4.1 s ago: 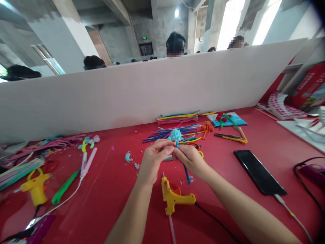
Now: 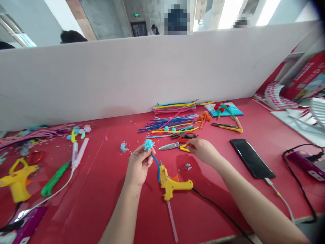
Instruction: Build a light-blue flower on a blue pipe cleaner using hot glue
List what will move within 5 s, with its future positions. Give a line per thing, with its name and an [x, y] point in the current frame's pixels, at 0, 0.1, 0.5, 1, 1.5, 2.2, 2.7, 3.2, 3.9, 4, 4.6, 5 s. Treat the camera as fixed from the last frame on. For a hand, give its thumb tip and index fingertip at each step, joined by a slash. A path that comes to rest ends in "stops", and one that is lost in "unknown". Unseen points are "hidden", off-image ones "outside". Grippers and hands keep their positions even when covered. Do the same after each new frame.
light-blue flower on blue pipe cleaner: [148, 145] [145, 145] [151, 147] [151, 147] [153, 148] [165, 157] [173, 161] [173, 141] [146, 128] [145, 127] [158, 141] outside
teal-handled needle-nose pliers: [187, 136] [187, 136] [187, 136] [187, 136] [182, 134] [191, 130] [184, 141] [193, 123] [177, 134] [176, 134] hidden hidden
yellow-handled scissors: [179, 146] [179, 146] [179, 146] [167, 149] stops
yellow pipe cleaner: [185, 131] [185, 131] [185, 131] [185, 131] [185, 131] [173, 140] [178, 141] stops
left hand: [152, 150]/[150, 152] [149, 149]/[148, 152] [154, 151]/[153, 153] [154, 151]/[153, 153] [156, 151]/[156, 154] [166, 159]/[165, 157] [169, 163]/[174, 160] [175, 144]/[171, 136] [145, 130]/[144, 126] [145, 130]/[143, 125] [159, 146]/[159, 142] unknown
right hand: [185, 149]/[186, 146] [186, 150]/[186, 145] [185, 143]/[185, 138] [176, 149]/[175, 144] [183, 135]/[184, 131] [196, 138]/[190, 139] [177, 165]/[174, 156] [178, 146]/[175, 140] [184, 150]/[186, 152] [184, 150]/[186, 151] [187, 182]/[187, 176] outside

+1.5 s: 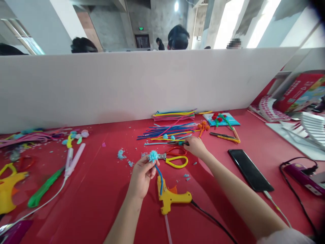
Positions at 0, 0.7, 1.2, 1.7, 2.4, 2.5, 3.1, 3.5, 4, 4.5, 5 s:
light-blue flower on blue pipe cleaner: [153, 157] [165, 167] [174, 172] [174, 152] [148, 137] [147, 137] [161, 152] outside hidden hidden hidden
teal-handled needle-nose pliers: [182, 143] [193, 141] [189, 154] [208, 136] [176, 146] [174, 145] hidden hidden hidden hidden hidden
yellow pipe cleaner: [175, 140] [172, 149] [178, 150] stops
left hand: [156, 160]/[155, 163] [166, 170]/[165, 167] [169, 174]/[173, 170] [176, 155]/[173, 146] [148, 140]/[146, 135] [148, 140]/[146, 135] [161, 157]/[161, 153] unknown
right hand: [182, 144]/[183, 140] [195, 148]/[189, 149] [178, 177]/[174, 167] [179, 157]/[176, 150] [185, 161]/[187, 163] [185, 161]/[186, 162] [189, 196]/[188, 189] outside unknown

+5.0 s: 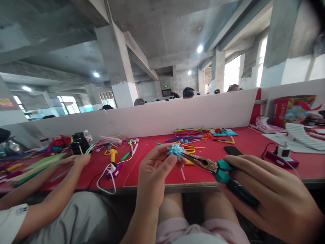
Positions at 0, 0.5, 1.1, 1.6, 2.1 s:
light-blue flower on blue pipe cleaner: [176, 151] [175, 155] [177, 156] [177, 160] [181, 171]
teal-handled needle-nose pliers: [221, 171] [220, 173] [220, 173] [218, 177] [209, 187]
left hand: [177, 156]/[173, 148] [174, 160]/[172, 151] [178, 163]/[173, 153] [177, 165]/[174, 154] [182, 175]/[180, 169]
right hand: [225, 185]/[224, 178] [226, 187]/[225, 181] [225, 186]/[225, 179] [222, 189]/[221, 182] [212, 193]/[209, 192]

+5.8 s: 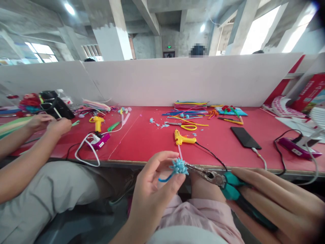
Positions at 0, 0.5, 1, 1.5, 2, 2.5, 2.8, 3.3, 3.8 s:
light-blue flower on blue pipe cleaner: [179, 167] [180, 170] [183, 174] [181, 175] [181, 175] [181, 168] [180, 167] [179, 175] [184, 181]
teal-handled needle-nose pliers: [230, 185] [232, 187] [231, 189] [228, 190] [227, 188] [229, 185] [233, 188] [243, 199] [244, 204]
left hand: [185, 173]/[177, 159] [186, 175]/[179, 163] [185, 170]/[183, 164] [183, 170]/[183, 169] [183, 169]/[182, 167] [187, 173]/[178, 155] [186, 173]/[179, 161] [170, 171]/[178, 159] [175, 175]/[186, 166]
right hand: [241, 200]/[234, 199] [250, 207]/[235, 198] [250, 204]/[234, 199] [244, 201]/[235, 204] [249, 204]/[232, 200] [250, 204]/[235, 198] [249, 209]/[237, 198] [261, 221]/[250, 215] [262, 228]/[247, 219]

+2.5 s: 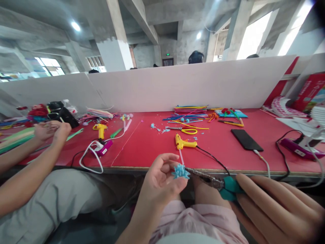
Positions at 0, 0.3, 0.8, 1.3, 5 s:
light-blue flower on blue pipe cleaner: [181, 172] [180, 171] [179, 178] [183, 184] [180, 185]
teal-handled needle-nose pliers: [229, 188] [231, 191] [240, 201] [241, 206] [241, 208]
left hand: [186, 176]/[177, 159] [184, 177]/[178, 165] [170, 175]/[177, 164] [175, 178]/[184, 170] [185, 190]/[188, 180]
right hand: [249, 207]/[235, 201] [246, 211]/[236, 201] [257, 222]/[248, 216] [258, 228]/[245, 221] [264, 233]/[247, 222]

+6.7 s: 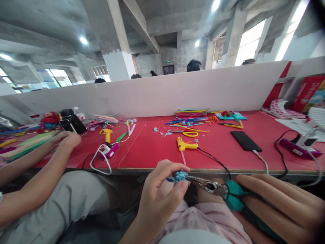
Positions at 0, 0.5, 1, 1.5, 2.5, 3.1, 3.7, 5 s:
light-blue flower on blue pipe cleaner: [181, 177] [182, 178] [182, 178] [177, 170] [184, 177] [183, 177] [183, 178] [184, 180]
teal-handled needle-nose pliers: [233, 195] [229, 192] [234, 191] [234, 191] [235, 190] [237, 191] [235, 191] [231, 188]
left hand: [185, 180]/[189, 175] [184, 179]/[190, 175] [184, 179]/[190, 176] [184, 175]/[177, 162] [181, 177]/[188, 168] [180, 176]/[188, 169] [180, 176]/[188, 169] [180, 177]/[190, 176]
right hand: [249, 208]/[238, 207] [241, 205]/[236, 208] [254, 212]/[237, 204] unknown

